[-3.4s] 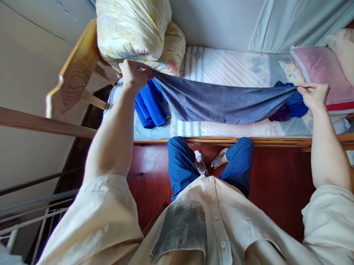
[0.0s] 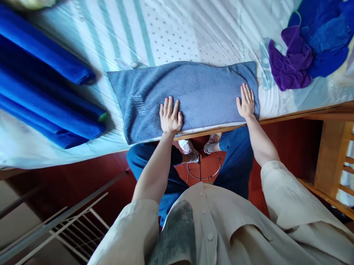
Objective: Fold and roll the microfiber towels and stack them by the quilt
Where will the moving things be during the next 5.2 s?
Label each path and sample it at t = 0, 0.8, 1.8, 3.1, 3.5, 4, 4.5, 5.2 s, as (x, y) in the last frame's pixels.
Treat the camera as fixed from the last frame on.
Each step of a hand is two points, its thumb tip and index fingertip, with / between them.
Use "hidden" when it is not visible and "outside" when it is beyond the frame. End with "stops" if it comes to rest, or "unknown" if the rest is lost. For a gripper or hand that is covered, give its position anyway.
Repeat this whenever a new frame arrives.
grey-blue microfiber towel: (188, 97) (199, 98) (189, 104) (188, 96) stops
left hand: (184, 111)/(180, 100) (120, 98)/(126, 90) unknown
right hand: (238, 98)/(241, 84) (255, 82)/(251, 75) (254, 60)/(256, 61) (223, 57)/(225, 60) (232, 71)/(231, 61) (249, 66)/(252, 55) (255, 105)/(256, 96) (260, 111)/(259, 112)

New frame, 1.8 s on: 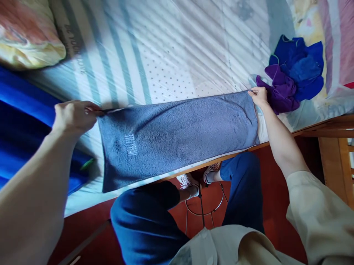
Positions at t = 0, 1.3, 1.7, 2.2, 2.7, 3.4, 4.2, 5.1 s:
right hand: (244, 90)/(246, 91) (216, 91)/(218, 92) (226, 102)/(224, 94) (241, 96)/(242, 87) (253, 130)/(252, 121) (258, 135)/(257, 135) (241, 113)/(245, 99) (237, 135)/(236, 122)

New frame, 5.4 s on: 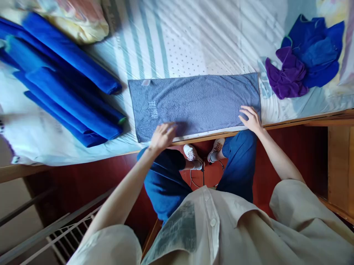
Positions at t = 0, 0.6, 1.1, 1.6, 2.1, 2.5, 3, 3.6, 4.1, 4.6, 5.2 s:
grey-blue microfiber towel: (198, 105) (198, 105) (198, 105) (198, 105) (198, 105) (198, 105) (198, 105) (198, 105) (198, 105) (198, 106) (203, 118)
left hand: (173, 131)/(177, 126) (195, 133)/(199, 132) (195, 134)/(199, 134) (197, 136)/(200, 136) (189, 122)/(185, 110) (168, 128)/(159, 117) (192, 159)/(193, 152) (203, 118)/(206, 111) (197, 78)/(198, 75) (200, 74)/(199, 71) (189, 52)/(196, 50)
right hand: (239, 117)/(236, 112) (237, 125)/(232, 125) (239, 125)/(234, 127) (238, 129)/(233, 129) (215, 115)/(216, 102) (229, 115)/(232, 105) (202, 137)/(203, 136) (202, 131)/(203, 133) (202, 132)/(202, 134) (202, 132)/(201, 133) (217, 142)/(217, 145)

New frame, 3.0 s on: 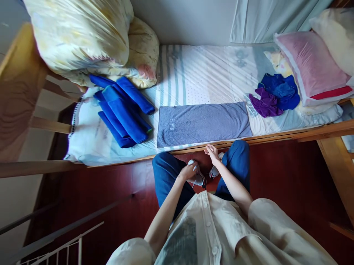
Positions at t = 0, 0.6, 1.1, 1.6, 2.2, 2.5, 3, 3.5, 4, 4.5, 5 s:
grey-blue microfiber towel: (204, 123) (204, 123) (204, 123) (203, 122) (207, 121) (215, 115) (216, 109) (220, 114) (207, 131) (203, 97) (201, 115)
left hand: (195, 167)/(197, 161) (206, 130)/(209, 126) (203, 105)/(204, 104) (205, 103)/(205, 102) (200, 89)/(204, 88) unknown
right hand: (205, 144)/(206, 145) (206, 140)/(207, 142) (205, 141)/(206, 144) (206, 141)/(204, 143) (217, 144)/(217, 148) (247, 126)/(246, 128) (282, 85)/(279, 81) (282, 93)/(286, 91) (259, 117)/(265, 108) (235, 75)/(240, 71) (225, 128)/(226, 126)

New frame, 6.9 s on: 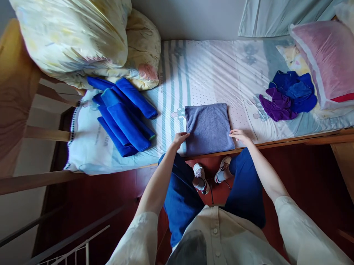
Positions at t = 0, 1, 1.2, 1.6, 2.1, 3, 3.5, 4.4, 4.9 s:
left hand: (193, 132)/(188, 134) (189, 109)/(185, 110) (187, 105)/(184, 107) (186, 103)/(184, 105) (184, 124)/(182, 121) (186, 145)/(184, 144) (187, 151)/(184, 147) (199, 138)/(197, 130) (197, 122)/(192, 114)
right hand: (226, 136)/(230, 134) (222, 104)/(225, 106) (222, 102)/(225, 104) (222, 101)/(225, 102) (225, 118)/(229, 116) (228, 132)/(233, 130) (229, 143)/(233, 137) (216, 136)/(217, 125) (216, 122)/(218, 114)

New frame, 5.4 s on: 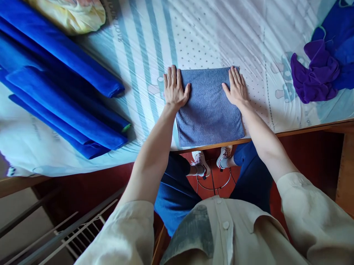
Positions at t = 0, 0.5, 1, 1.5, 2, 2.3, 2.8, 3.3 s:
left hand: (191, 83)/(181, 69) (190, 126)/(183, 114) (191, 148)/(184, 135) (187, 147)/(191, 134) (184, 141)/(191, 132) (181, 138)/(187, 133) (182, 139)/(182, 138) (182, 136)/(176, 142)
right hand: (222, 82)/(225, 68) (226, 119)/(225, 105) (233, 138)/(233, 126) (236, 139)/(228, 130) (240, 134)/(230, 126) (240, 131)/(232, 125) (236, 131)/(237, 130) (235, 127)/(239, 131)

